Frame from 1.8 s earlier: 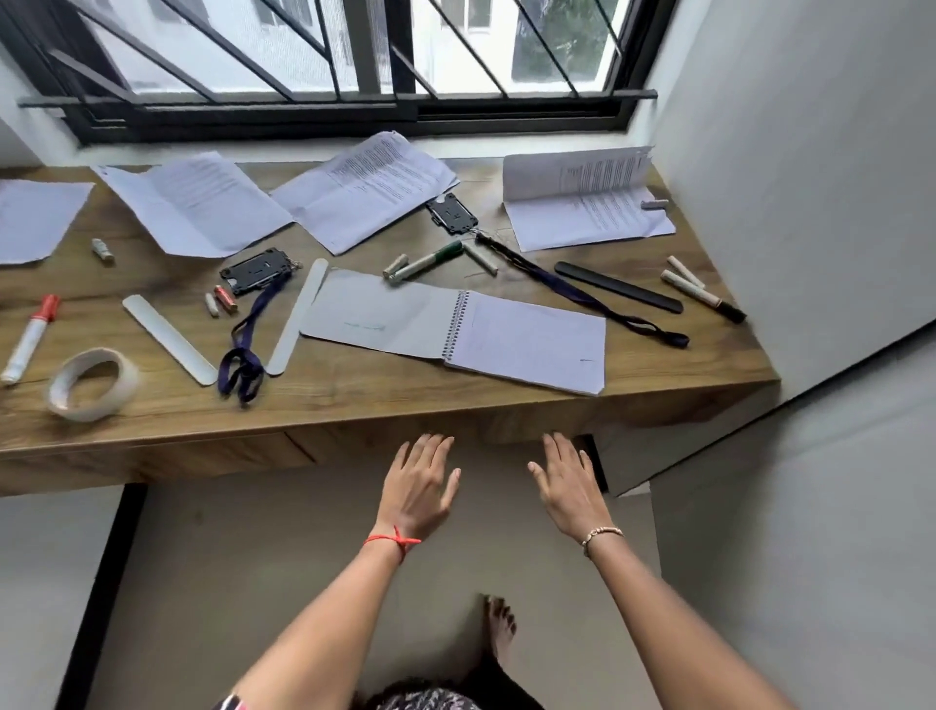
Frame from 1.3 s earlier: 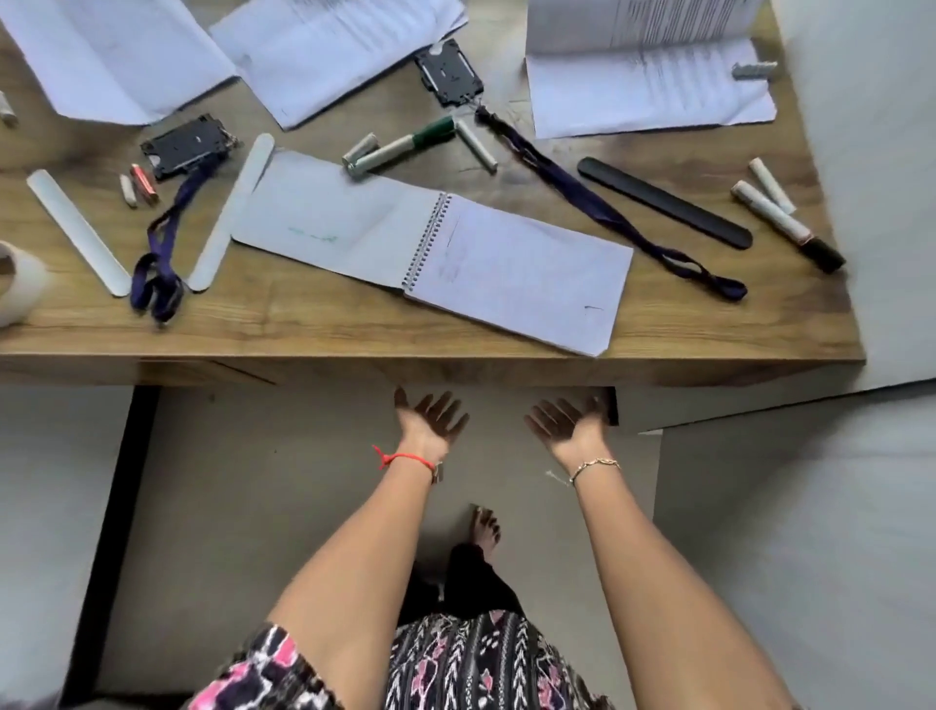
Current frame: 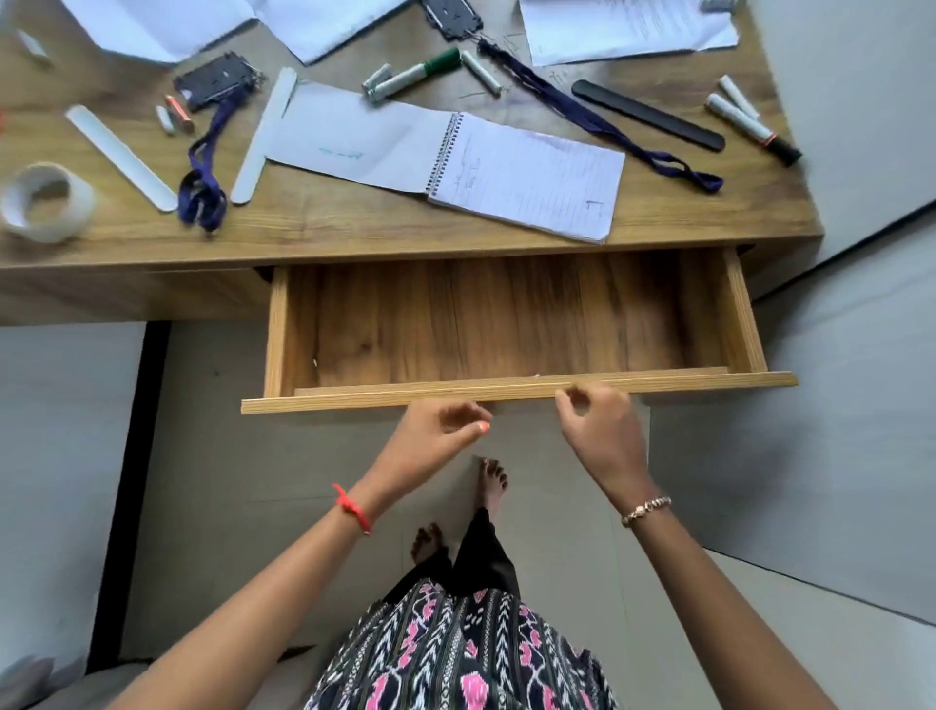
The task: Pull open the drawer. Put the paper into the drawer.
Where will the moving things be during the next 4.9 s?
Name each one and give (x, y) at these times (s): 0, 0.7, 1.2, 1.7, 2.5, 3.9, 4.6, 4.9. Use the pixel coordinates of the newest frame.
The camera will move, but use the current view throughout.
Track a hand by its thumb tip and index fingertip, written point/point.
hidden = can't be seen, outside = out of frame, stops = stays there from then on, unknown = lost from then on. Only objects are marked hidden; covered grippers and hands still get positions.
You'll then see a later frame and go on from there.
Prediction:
wooden drawer: (512, 325) (514, 359) (520, 382) (515, 387) (527, 343) (527, 343) (527, 343) hidden
left hand: (486, 427)/(491, 425) (454, 513)/(457, 471) (467, 599)/(458, 552) (464, 639)/(459, 575) (430, 507)/(421, 452) outside outside outside
right hand: (560, 393)/(561, 405) (534, 499)/(542, 464) (537, 587)/(549, 539) (544, 635)/(549, 574) (499, 482)/(514, 475) outside outside/(40, 81) outside

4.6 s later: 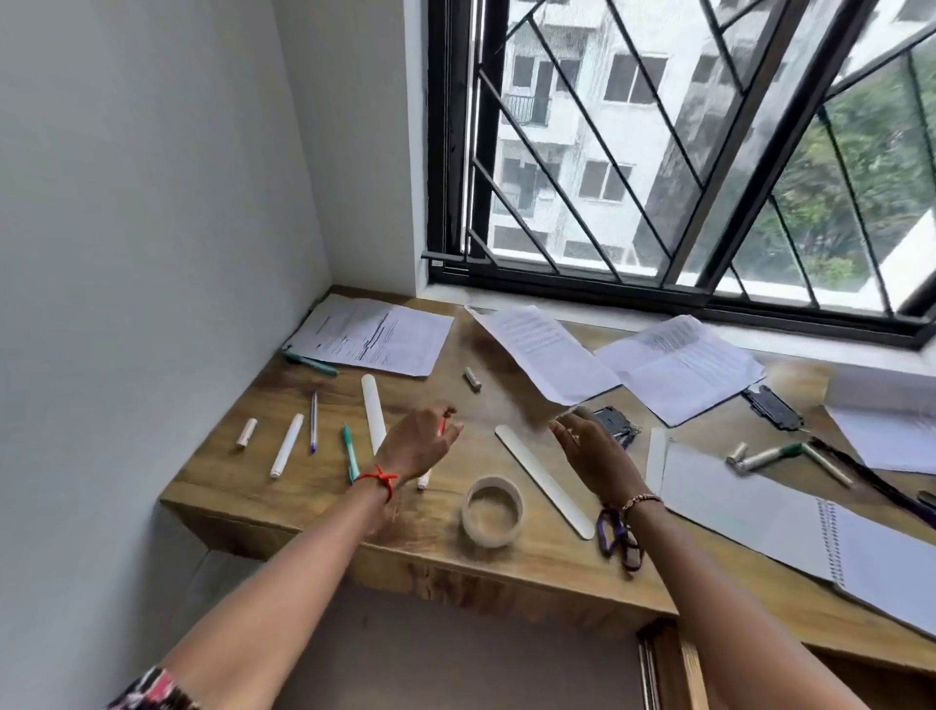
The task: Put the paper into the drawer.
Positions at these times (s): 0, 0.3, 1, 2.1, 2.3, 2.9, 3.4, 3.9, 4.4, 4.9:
paper with dark marked lines: (370, 335) (370, 335) (370, 335) (389, 308) (412, 316) (470, 343) hidden hidden hidden hidden
printed white paper: (544, 353) (544, 353) (544, 353) (544, 353) (546, 347) (529, 315) (486, 309) (525, 326) (548, 346) (553, 350)
left hand: (461, 424)/(454, 420) (424, 392)/(422, 388) (349, 343)/(345, 347) (365, 299)/(366, 295) (377, 307)/(379, 303) (428, 315)/(427, 295) (464, 276)/(465, 282) (490, 288)/(503, 293) (518, 301)/(529, 308) (526, 306)/(537, 312)
right hand: (554, 426)/(559, 441) (511, 390)/(518, 406) (409, 328)/(417, 319) (478, 337)/(488, 314) (513, 360)/(516, 344) (522, 294)/(516, 292) (465, 304)/(465, 290) (563, 311)/(560, 309) (655, 394)/(705, 407) (677, 397)/(681, 402)

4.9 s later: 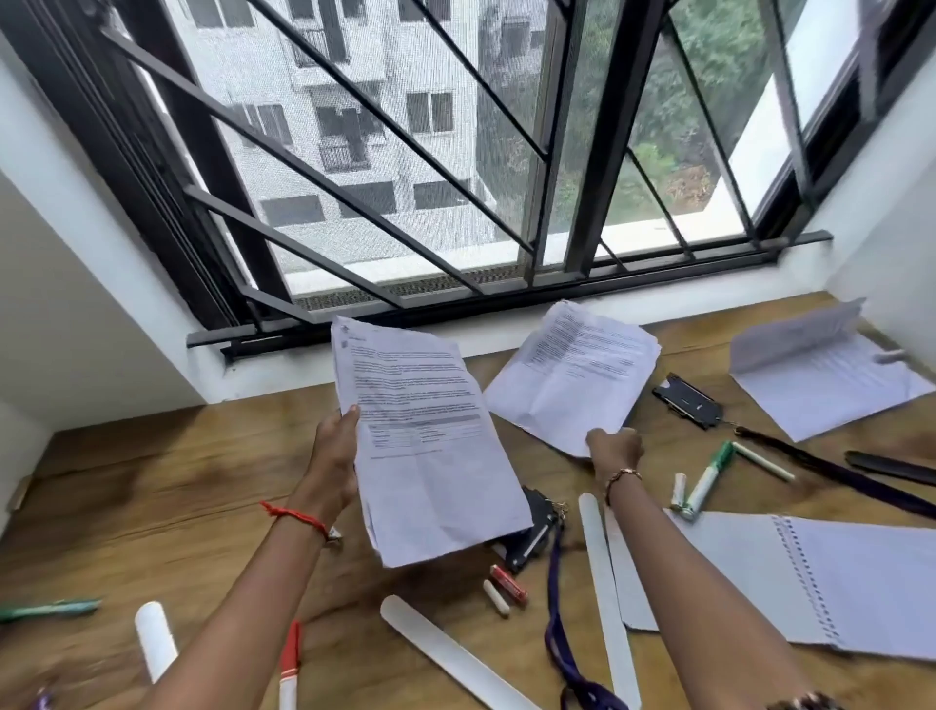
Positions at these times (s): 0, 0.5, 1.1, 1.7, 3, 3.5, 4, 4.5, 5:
printed white paper: (424, 439) (463, 449) (488, 470) hidden hidden hidden hidden hidden hidden
creased printed paper: (573, 378) (600, 334) (613, 318) (519, 434) (623, 436) (615, 442) (611, 440) (615, 441) (627, 448)
folded stapled paper: (819, 370) (819, 370) (819, 370) (819, 370) (819, 370) (819, 370) (831, 369) (829, 363) (819, 340)
left hand: (362, 406)/(383, 401) (377, 418)/(399, 413) (418, 439)/(443, 437) (414, 389)/(464, 399) (609, 399)/(613, 402) (595, 401)/(599, 411) (590, 402)/(593, 410) (590, 403)/(595, 410) (599, 412)/(609, 411)
right hand: (593, 439)/(597, 437) (652, 391)/(653, 380) (679, 416)/(667, 387) (642, 504)/(646, 500) (744, 398)/(742, 389) (713, 376)/(736, 366) (708, 375)/(734, 366) (777, 343)/(771, 336) (797, 302)/(779, 283)

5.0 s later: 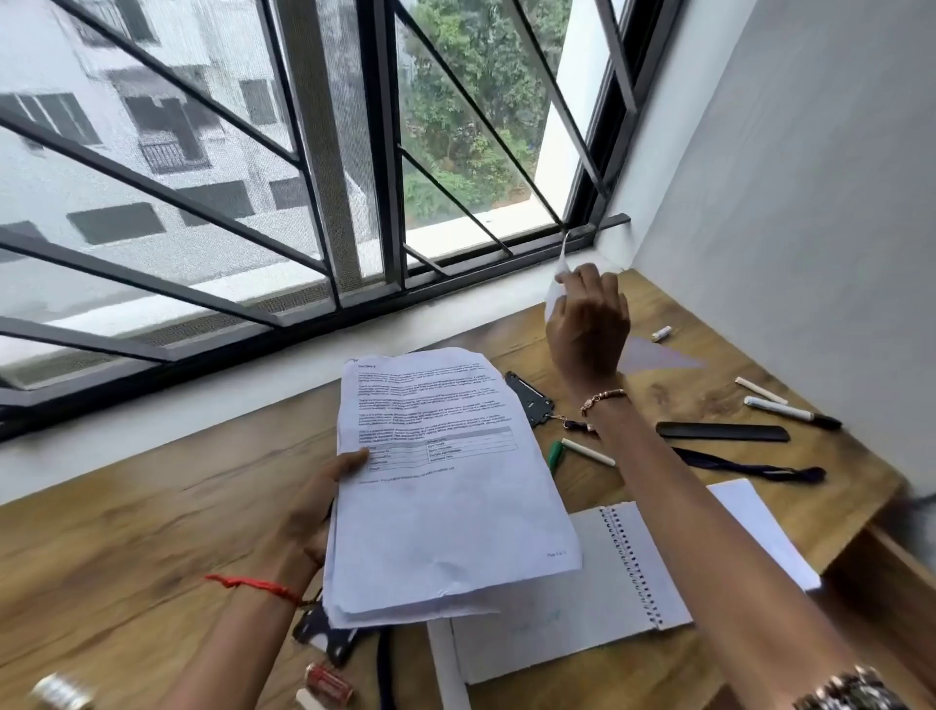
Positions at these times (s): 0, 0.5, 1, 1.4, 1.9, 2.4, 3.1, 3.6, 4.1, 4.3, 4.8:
creased printed paper: (446, 483) (348, 588) hidden hidden hidden hidden hidden hidden hidden hidden hidden
folded stapled paper: (614, 329) (439, 483) (372, 586) (320, 676) outside outside outside outside outside outside outside
left hand: (380, 472)/(415, 452) (351, 515)/(387, 496) (267, 530)/(322, 571) (253, 666)/(304, 628) outside outside outside outside outside outside outside
right hand: (577, 303)/(561, 284) (414, 563)/(386, 560) outside outside outside outside outside outside outside outside outside

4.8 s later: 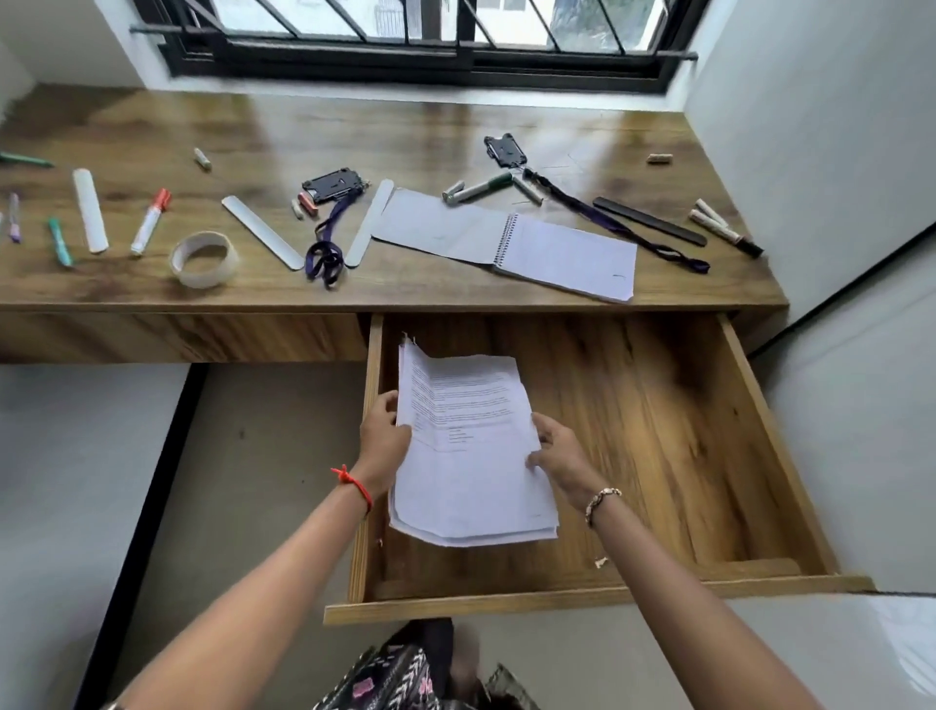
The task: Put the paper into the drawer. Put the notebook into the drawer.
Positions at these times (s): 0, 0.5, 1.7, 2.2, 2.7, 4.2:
folded stapled paper: (468, 447) (453, 389) (463, 376) stops
spiral notebook: (505, 243) (505, 243) (505, 243) (508, 246) (510, 256) (579, 279)
left hand: (409, 427)/(402, 394) (394, 388)/(393, 348) (459, 271)/(460, 266) (473, 287)/(477, 282) (499, 290)/(504, 289) (513, 325)/(539, 295)
right hand: (533, 466)/(521, 424) (507, 415)/(501, 381) (569, 300)/(579, 273) (618, 308)/(594, 300) (617, 321)/(606, 309) (650, 296)/(638, 303)

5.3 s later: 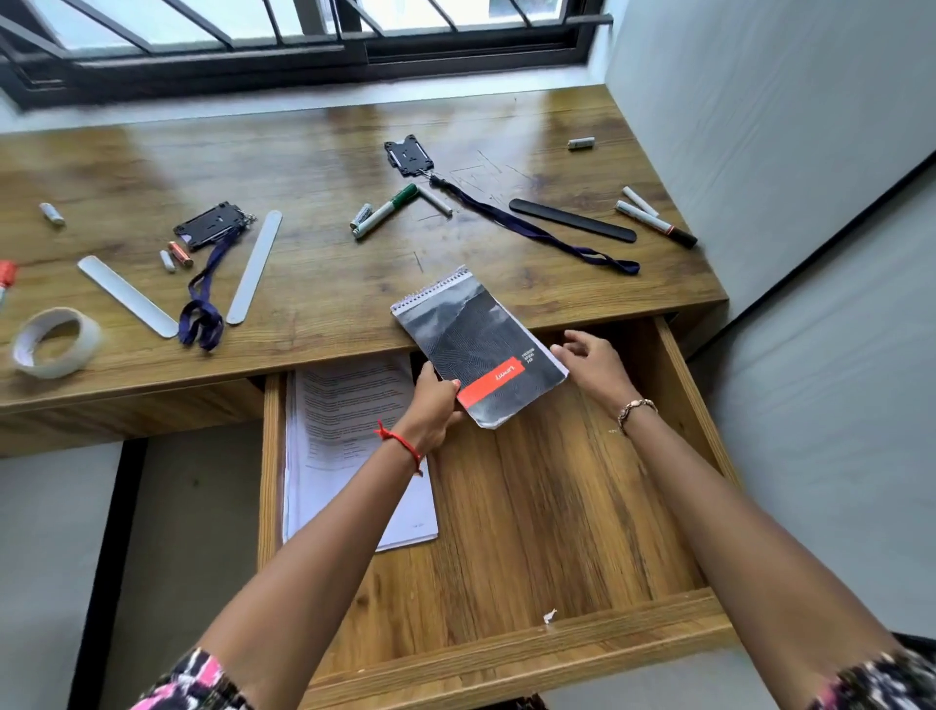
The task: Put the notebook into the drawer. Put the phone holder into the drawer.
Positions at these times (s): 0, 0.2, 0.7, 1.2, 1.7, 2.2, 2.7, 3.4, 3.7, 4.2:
spiral notebook: (480, 348) (493, 372) (491, 402) (492, 438) (482, 417) stops
left hand: (459, 384)/(459, 355) (456, 403)/(461, 371) (464, 428)/(429, 388) (473, 465)/(441, 420) (467, 432)/(449, 393) (467, 374)/(482, 360) (463, 327)/(448, 282) (466, 328)/(448, 282) (465, 320)/(450, 280) (353, 219)/(345, 197)
right hand: (551, 347)/(567, 333) (529, 365)/(525, 359) (525, 409)/(519, 396) (521, 440)/(532, 420) (500, 414)/(514, 399) (512, 360)/(505, 355) (536, 260)/(535, 252) (538, 242)/(537, 241) (538, 242)/(541, 238) (464, 181)/(469, 180)

